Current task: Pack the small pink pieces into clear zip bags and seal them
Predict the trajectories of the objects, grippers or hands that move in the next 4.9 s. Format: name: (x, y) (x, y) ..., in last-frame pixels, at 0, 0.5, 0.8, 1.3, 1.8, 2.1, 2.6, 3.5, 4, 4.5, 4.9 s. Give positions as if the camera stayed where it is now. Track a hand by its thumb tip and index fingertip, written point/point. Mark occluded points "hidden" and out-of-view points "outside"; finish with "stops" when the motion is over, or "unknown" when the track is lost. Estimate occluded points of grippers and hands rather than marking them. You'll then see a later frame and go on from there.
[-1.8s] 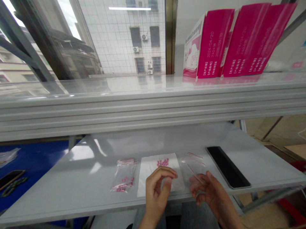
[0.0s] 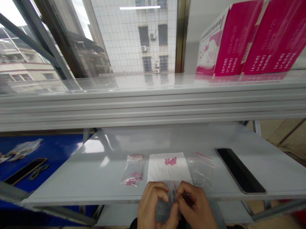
clear zip bag with red seal: (171, 198) (170, 205) (168, 204) (167, 202) (167, 193) stops
left hand: (172, 204)/(169, 200) (179, 214)/(174, 185) (175, 210)/(173, 192) (169, 205)/(169, 191) (172, 195)/(167, 187) (172, 194)/(166, 187) stops
right hand: (177, 199)/(181, 204) (179, 201)/(183, 204) (179, 200)/(182, 203) (177, 177)/(180, 189) (169, 157)/(165, 159) (168, 158)/(166, 161) (168, 173)/(167, 175) (165, 173)/(165, 175) (169, 163)/(163, 164) (168, 163)/(165, 166) (168, 162)/(164, 166)

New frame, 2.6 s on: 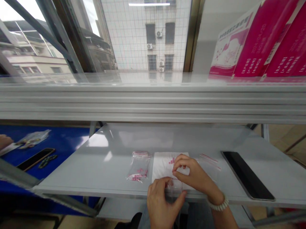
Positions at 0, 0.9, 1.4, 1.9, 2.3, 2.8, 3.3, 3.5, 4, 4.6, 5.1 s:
clear zip bag with red seal: (174, 190) (173, 189) (173, 190) (173, 191) (173, 191) (173, 191) (173, 190) (172, 191) (173, 193) (181, 200) (187, 199)
left hand: (178, 191)/(172, 184) (177, 192)/(171, 184) (177, 191)/(172, 184) (178, 191)/(172, 184) (177, 191)/(172, 185) (178, 190)/(172, 184) (178, 191)/(172, 185) (177, 191)/(172, 184) (176, 190)/(173, 183) (182, 211)/(182, 191) (179, 196)/(186, 201)
right hand: (174, 172)/(173, 174) (171, 171)/(171, 174) (174, 162)/(168, 162) (173, 162)/(169, 165) (173, 161)/(169, 165) (173, 169)/(175, 177) (173, 161)/(169, 162) (173, 162)/(170, 164) (176, 182)/(174, 183) (186, 188)/(188, 191) (191, 180)/(191, 181)

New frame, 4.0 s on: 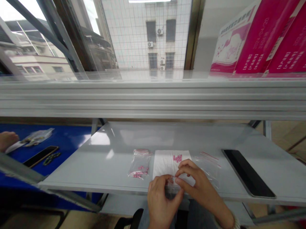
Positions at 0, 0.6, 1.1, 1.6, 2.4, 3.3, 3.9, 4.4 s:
clear zip bag with red seal: (173, 189) (180, 196) (186, 195) (179, 188) (185, 192) (184, 198) (182, 201) (178, 198)
left hand: (176, 187)/(173, 180) (182, 207)/(182, 188) (179, 192)/(185, 197) (184, 198)/(189, 203) (184, 206)/(186, 199) (174, 189)/(175, 197) (173, 191)/(177, 198) (170, 189)/(172, 197)
right hand: (176, 179)/(174, 179) (186, 184)/(187, 187) (191, 177)/(191, 177) (184, 193)/(180, 180) (188, 179)/(182, 182) (180, 193)/(180, 194) (179, 192)/(180, 196) (178, 189)/(180, 194)

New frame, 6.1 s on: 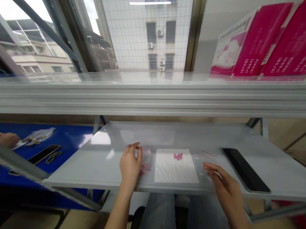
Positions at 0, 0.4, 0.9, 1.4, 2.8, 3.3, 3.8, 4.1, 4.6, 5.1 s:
clear zip bag with red seal: (206, 162) (206, 162) (211, 162) (204, 167) (187, 184) (186, 184) (177, 186) (173, 180) stops
left hand: (143, 149)/(144, 146) (203, 165)/(201, 158) (195, 161)/(199, 161) (187, 171)/(190, 175) (184, 181)/(181, 195) (177, 183)/(175, 182) (180, 194)/(179, 175) (179, 184)/(174, 174) stops
right hand: (209, 171)/(203, 166) (216, 174)/(209, 166) (220, 168)/(217, 161) (210, 171)/(208, 176) (184, 185)/(188, 195) (187, 184)/(194, 194) (184, 174)/(189, 186) (180, 157)/(175, 156) (177, 156)/(172, 158) (176, 159)/(175, 164)

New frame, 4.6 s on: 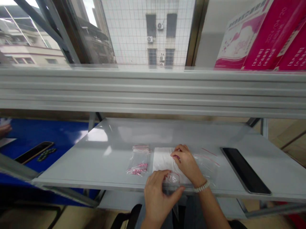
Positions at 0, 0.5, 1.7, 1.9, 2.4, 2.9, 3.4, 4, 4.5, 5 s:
left hand: (179, 185)/(172, 174) (178, 183)/(171, 174) (176, 182)/(171, 174) (176, 183)/(171, 174) (176, 183)/(171, 174) (176, 183)/(171, 174) stops
right hand: (175, 156)/(170, 157) (174, 159)/(173, 164) (174, 161)/(172, 165) (176, 158)/(172, 158) (173, 162)/(172, 165) (184, 161)/(177, 159) (179, 158)/(177, 160) (178, 158)/(177, 163) (205, 209)/(202, 214) outside

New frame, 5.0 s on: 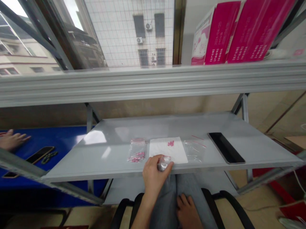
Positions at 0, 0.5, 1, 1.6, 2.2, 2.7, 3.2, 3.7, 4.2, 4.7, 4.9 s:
clear zip bag with red seal: (164, 163) (164, 165) (164, 165) (164, 166) (163, 168) (174, 172) (173, 167) (169, 163) (170, 147) (165, 143) (166, 146)
left hand: (170, 162)/(164, 158) (169, 164)/(164, 159) (169, 165)/(164, 160) (169, 166)/(165, 161) (168, 165)/(166, 159) (174, 160)/(169, 156) (171, 156)/(170, 155) (164, 146)/(165, 152) (163, 134)/(163, 137) (159, 130)/(159, 133) (162, 135)/(162, 139)
right hand: (177, 223)/(176, 215) (185, 184)/(178, 181) (169, 139)/(167, 142) (169, 144)/(167, 148) (166, 159)/(165, 162) (177, 153)/(176, 157) (178, 155)/(179, 160) (174, 148)/(173, 153) (178, 134)/(176, 135) (170, 132)/(167, 128) (164, 140)/(165, 138)

